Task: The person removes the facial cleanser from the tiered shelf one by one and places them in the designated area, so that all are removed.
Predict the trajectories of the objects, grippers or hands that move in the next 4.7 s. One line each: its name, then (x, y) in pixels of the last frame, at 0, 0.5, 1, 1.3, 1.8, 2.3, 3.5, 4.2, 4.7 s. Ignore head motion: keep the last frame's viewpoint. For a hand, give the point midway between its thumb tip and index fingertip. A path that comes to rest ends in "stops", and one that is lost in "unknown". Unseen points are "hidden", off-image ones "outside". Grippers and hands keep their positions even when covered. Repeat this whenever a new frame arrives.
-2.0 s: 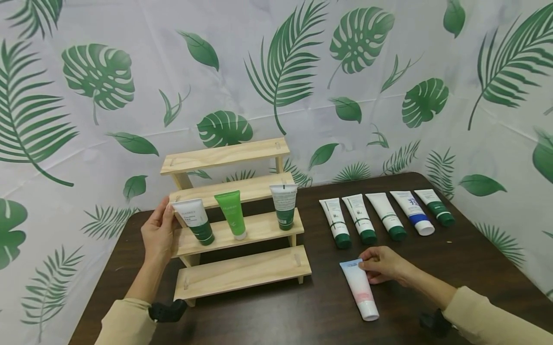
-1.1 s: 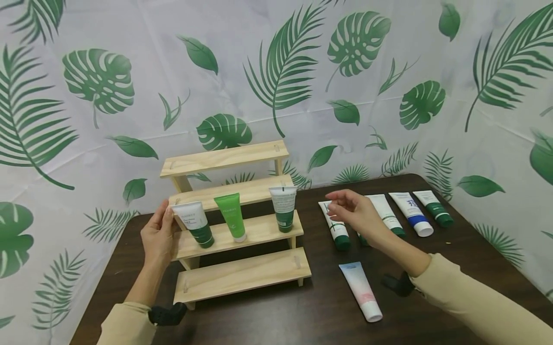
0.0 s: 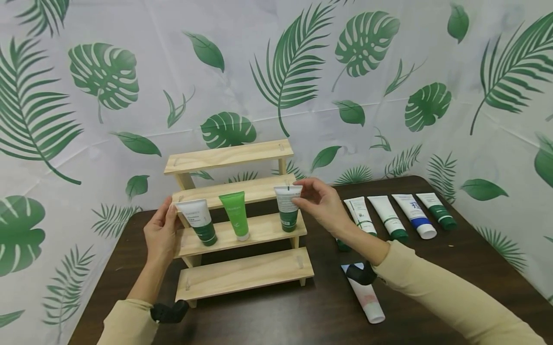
white and green tube with small print: (289, 207) (289, 207) (310, 206) (340, 215) (379, 244) (388, 272) (392, 286) (393, 287) (397, 291)
right hand: (297, 193) (297, 195) (321, 193) (350, 200) (384, 224) (388, 251) (388, 264) (392, 265) (385, 246)

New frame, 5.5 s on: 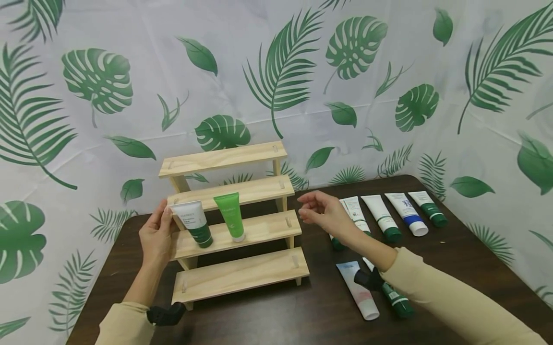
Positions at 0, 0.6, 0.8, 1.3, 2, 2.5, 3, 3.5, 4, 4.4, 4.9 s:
lime green tube with white cap: (231, 217) (231, 217) (231, 217) (232, 216) (232, 216) (243, 217) (283, 218) (343, 223) (386, 240) (407, 255) (411, 271)
right hand: (302, 208) (256, 199) (248, 198) (237, 201) (235, 204) (248, 203) (290, 200) (349, 204) (389, 219) (406, 233) (409, 248)

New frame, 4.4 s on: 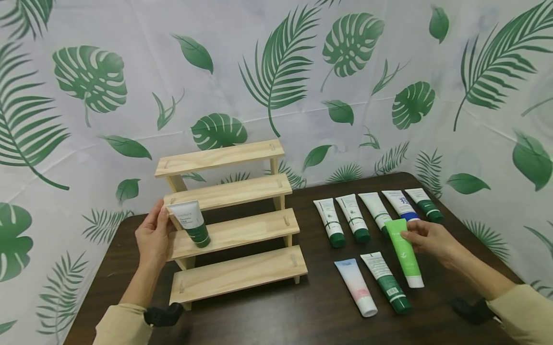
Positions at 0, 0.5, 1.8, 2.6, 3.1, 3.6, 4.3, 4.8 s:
lime green tube with white cap: (404, 252) (408, 268) (410, 274) stops
right hand: (403, 230) (406, 245) (406, 251) (407, 236) (373, 208) (323, 201) (256, 202) (223, 204)

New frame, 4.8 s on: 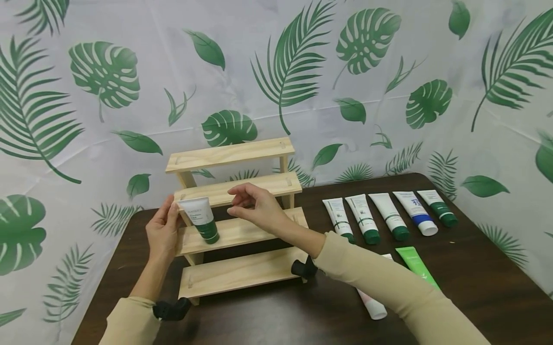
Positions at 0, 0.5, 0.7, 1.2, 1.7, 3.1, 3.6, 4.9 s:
short white tube with dark green base: (201, 219) (201, 219) (201, 219) (202, 220) (201, 220) (255, 214) (302, 209) hidden
right hand: (233, 202) (215, 204) (210, 205) (205, 207) (207, 207) (266, 200) (313, 196) unknown

